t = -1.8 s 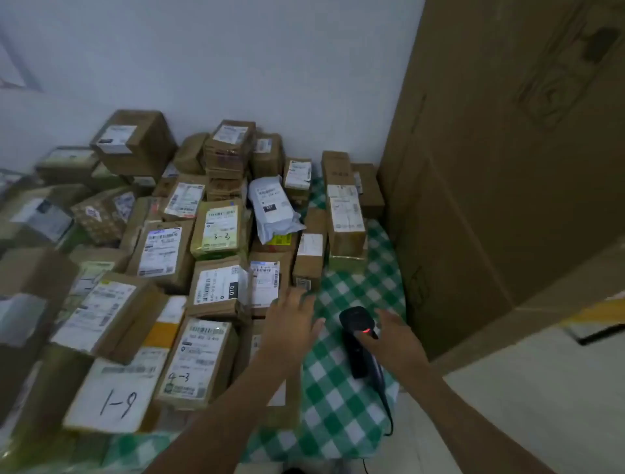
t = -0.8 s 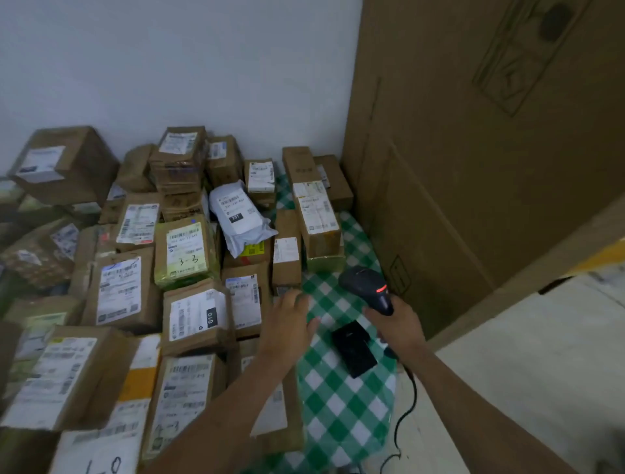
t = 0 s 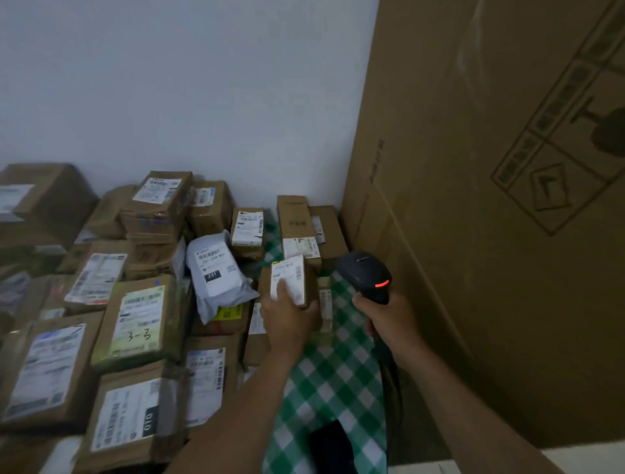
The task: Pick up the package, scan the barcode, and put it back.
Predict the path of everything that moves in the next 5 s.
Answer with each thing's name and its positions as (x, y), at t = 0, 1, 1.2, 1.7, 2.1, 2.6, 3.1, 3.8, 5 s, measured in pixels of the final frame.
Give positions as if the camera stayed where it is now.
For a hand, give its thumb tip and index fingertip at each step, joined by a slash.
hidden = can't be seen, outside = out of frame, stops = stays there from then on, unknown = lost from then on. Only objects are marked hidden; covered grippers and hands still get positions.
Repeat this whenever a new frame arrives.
black barcode scanner: (368, 280) (282, 307) (276, 314) (263, 318) (283, 317) (388, 298) (405, 317) (402, 325) (350, 307)
small brown box with large white label: (289, 284) (183, 294) (163, 298) (159, 287) (176, 285) (280, 292) (353, 351) stops
olive taped box with 231 label: (322, 311) (322, 311) (322, 311) (322, 311) (322, 311) (322, 311) (322, 311) (322, 311) (306, 295)
left hand: (316, 300)/(278, 280) (166, 317)/(157, 278) (139, 322)/(135, 277) (137, 316)/(122, 268) (157, 311)/(140, 264) (261, 302)/(262, 307) (348, 361)/(349, 364) (364, 363)/(360, 321) (314, 334)/(269, 293)
right hand: (353, 300)/(360, 309) (275, 333)/(283, 333) (273, 342)/(277, 332) (265, 347)/(271, 350) (280, 346)/(286, 340) (369, 317)/(379, 343) (389, 331)/(398, 342) (386, 340)/(396, 354) (330, 326)/(333, 318)

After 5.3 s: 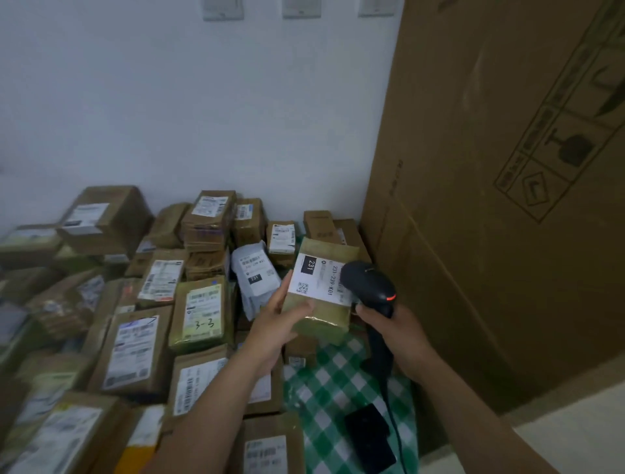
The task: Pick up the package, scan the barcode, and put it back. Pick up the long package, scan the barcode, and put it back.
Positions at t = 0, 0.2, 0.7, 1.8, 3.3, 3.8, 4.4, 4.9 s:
black barcode scanner: (371, 291) (354, 298) (331, 308) (440, 284) (382, 244) (372, 241) (356, 269) (347, 278)
olive taped box with 231 label: (321, 286) (285, 290) (242, 288) (351, 316) (390, 333) stops
long brown box with printed characters: (320, 227) (320, 227) (320, 227) (320, 227) (328, 239) (306, 218) (230, 200) (231, 203)
left hand: (315, 308)/(297, 273) (274, 316)/(263, 269) (223, 311)/(212, 266) (341, 310)/(342, 306) (340, 261)/(319, 254) (295, 245)/(304, 248) (253, 258)/(243, 249) (251, 263)/(238, 251)
right hand: (356, 310)/(357, 298) (349, 320)/(358, 325) (334, 330)/(345, 336) (420, 298)/(427, 317) (372, 253)/(377, 259) (362, 257)/(370, 268) (352, 291)/(364, 299) (344, 300)/(354, 306)

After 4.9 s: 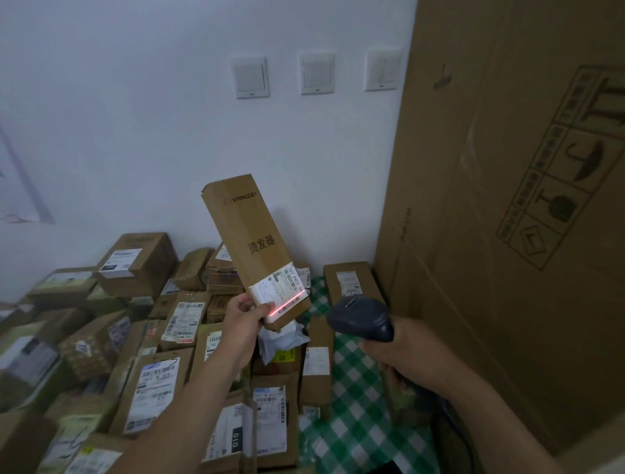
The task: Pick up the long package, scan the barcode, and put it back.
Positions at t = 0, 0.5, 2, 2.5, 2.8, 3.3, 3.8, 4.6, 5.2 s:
black barcode scanner: (364, 322) (402, 299) (396, 277) (397, 278) (395, 277) (399, 282) (383, 279) (403, 264) (406, 261)
long brown box with printed characters: (255, 250) (284, 262) (368, 393) stops
wide flat brown box: (353, 283) (353, 283) (354, 282) (358, 284) (359, 284) (343, 255) (284, 246) (313, 257) (361, 272)
left hand: (273, 306)/(260, 295) (291, 307)/(290, 300) (350, 305)/(349, 300) (354, 298)/(341, 292) (352, 293)/(334, 284) (321, 289)/(317, 274) (273, 296)/(254, 273) (294, 290)/(286, 281) (347, 287)/(333, 278)
right hand: (362, 343)/(372, 350) (392, 317)/(404, 336) (387, 284)/(394, 294) (389, 285)/(393, 292) (386, 285)/(392, 292) (390, 294)/(399, 309) (373, 294)/(378, 306) (390, 276)/(399, 296) (397, 271)/(404, 282)

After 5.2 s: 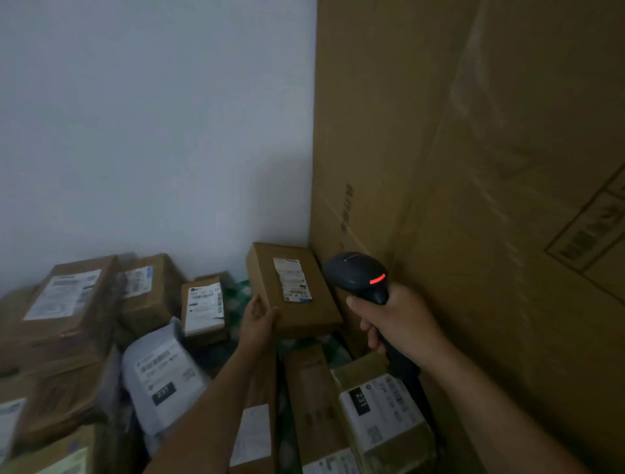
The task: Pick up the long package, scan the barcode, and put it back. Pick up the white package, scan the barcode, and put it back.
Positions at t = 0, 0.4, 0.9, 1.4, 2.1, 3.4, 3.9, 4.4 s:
black barcode scanner: (359, 280) (349, 287) (343, 315) (334, 395) (318, 431) outside outside (408, 414)
wide flat brown box: (293, 287) (291, 298) (287, 305) stops
long narrow brown box with white labels: (254, 425) (254, 425) (254, 425) (255, 418) (252, 422) outside (152, 463) (262, 446)
left hand: (277, 309)/(256, 295) (272, 315)/(264, 306) (271, 368)/(267, 363) (286, 444)/(222, 431) outside/(223, 442) outside/(87, 457) outside/(108, 442) outside/(248, 445)
right hand: (347, 298)/(360, 314) (339, 303)/(349, 312) (333, 336)/(347, 353) (323, 419)/(344, 437) (294, 463)/(298, 456) outside outside (394, 463)/(402, 467)

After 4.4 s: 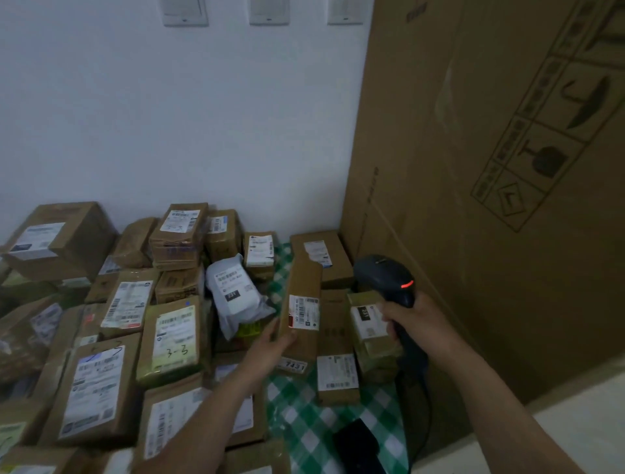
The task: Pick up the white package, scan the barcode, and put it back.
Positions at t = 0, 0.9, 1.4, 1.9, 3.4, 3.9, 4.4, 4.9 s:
black barcode scanner: (389, 283) (322, 276) (293, 265) (294, 263) (321, 276) (342, 262) (326, 269) (330, 246)
long narrow brown box with white labels: (301, 313) (336, 339) stops
white plastic mailer bag: (235, 294) (235, 294) (234, 284) (251, 269) (238, 294) (291, 307) (295, 326) (293, 327)
small brown box with overhanging white label: (259, 252) (259, 252) (259, 252) (259, 252) (259, 252) (259, 252) (259, 252) (267, 242)
left hand: (297, 328)/(290, 318) (276, 328)/(267, 322) (264, 293)/(216, 289) (278, 295)/(222, 279) (239, 315)/(211, 295) (282, 320)/(278, 311) (293, 329)/(282, 313) (289, 256)/(255, 244)
right hand: (377, 308)/(381, 309) (314, 287)/(319, 290) (286, 273)/(292, 276) (283, 275)/(285, 280) (310, 290)/(320, 301) (333, 274)/(342, 285) (318, 279)/(327, 288) (322, 253)/(329, 262)

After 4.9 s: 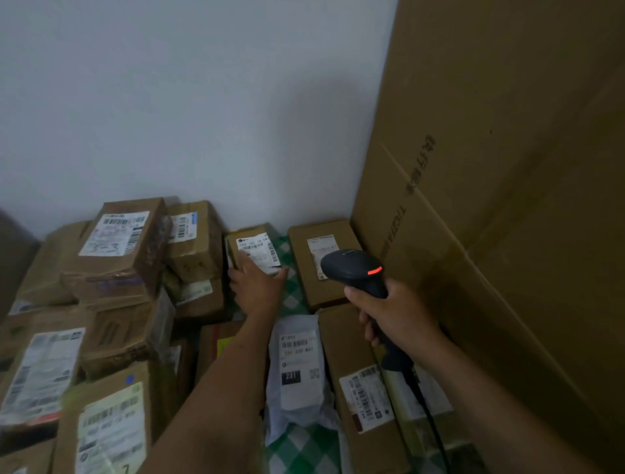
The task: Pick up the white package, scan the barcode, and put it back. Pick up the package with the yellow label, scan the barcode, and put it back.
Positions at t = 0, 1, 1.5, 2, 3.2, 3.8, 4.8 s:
black barcode scanner: (357, 275) (401, 365) (436, 455) (449, 423) (347, 264) (339, 261) (336, 255)
small brown box with overhanging white label: (256, 254) (238, 473) outside outside (290, 269) (287, 277) (292, 278)
small yellow-taped box with white label: (229, 255) (229, 255) (229, 255) (229, 255) (229, 255) (229, 255) (246, 250)
left hand: (289, 268)/(239, 252) (263, 377)/(198, 317) (220, 403)/(127, 376) (222, 391)/(155, 368) (285, 287)/(281, 288) (284, 294)/(275, 281) (269, 274)/(242, 266)
right hand: (346, 288)/(355, 302) (383, 396)/(397, 414) outside (421, 456)/outside (335, 276)/(341, 287) (328, 270)/(334, 282) (326, 266)/(333, 278)

